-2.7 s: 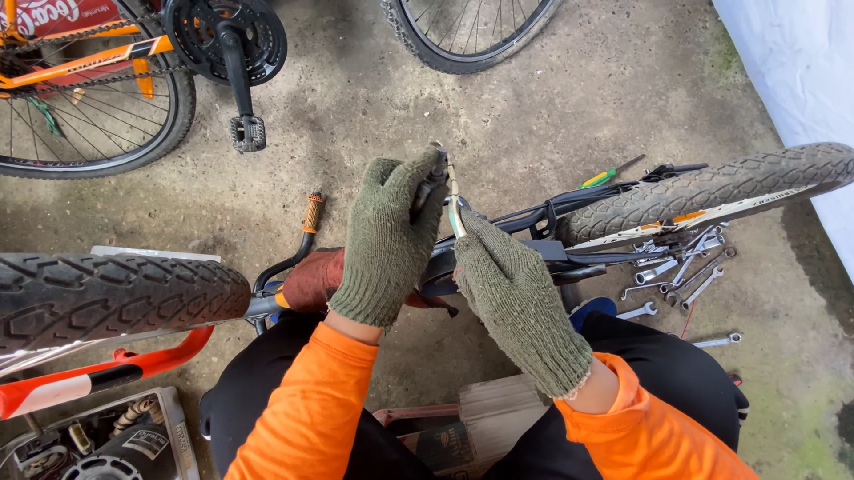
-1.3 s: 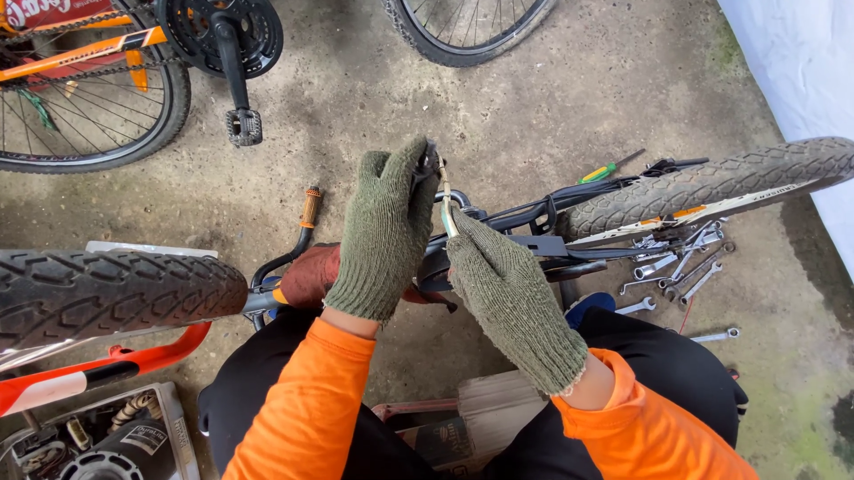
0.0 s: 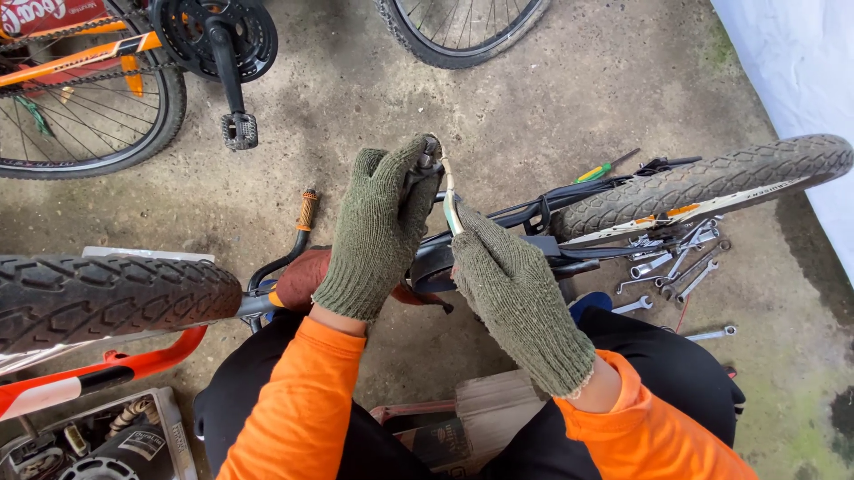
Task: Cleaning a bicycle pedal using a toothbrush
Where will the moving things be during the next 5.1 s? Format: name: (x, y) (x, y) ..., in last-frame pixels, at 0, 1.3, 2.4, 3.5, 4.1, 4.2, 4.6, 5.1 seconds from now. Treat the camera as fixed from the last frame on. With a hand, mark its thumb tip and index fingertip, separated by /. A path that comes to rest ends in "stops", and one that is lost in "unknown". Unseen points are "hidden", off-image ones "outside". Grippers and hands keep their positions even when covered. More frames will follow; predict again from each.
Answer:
green and white toothbrush: (450, 188) (444, 178) (444, 168) (476, 177) (455, 174) (457, 175) (461, 174) (460, 182)
detached gray bicycle pedal: (422, 169) (406, 180) (391, 182) (426, 212) (399, 193) (416, 208) (412, 213) (413, 219)
left hand: (431, 181)/(426, 141) (423, 175)/(393, 130) (417, 167)/(357, 115) (396, 164)/(411, 128) (373, 166)/(384, 139) (385, 171)/(396, 148) (382, 176)/(397, 152) (381, 170)/(401, 144)
right hand: (461, 240)/(448, 209) (443, 230)/(458, 209) (485, 207)/(478, 174) (509, 219)/(494, 184) (489, 220)/(472, 182) (488, 220)/(472, 183) (490, 221)/(476, 184) (484, 225)/(474, 186)

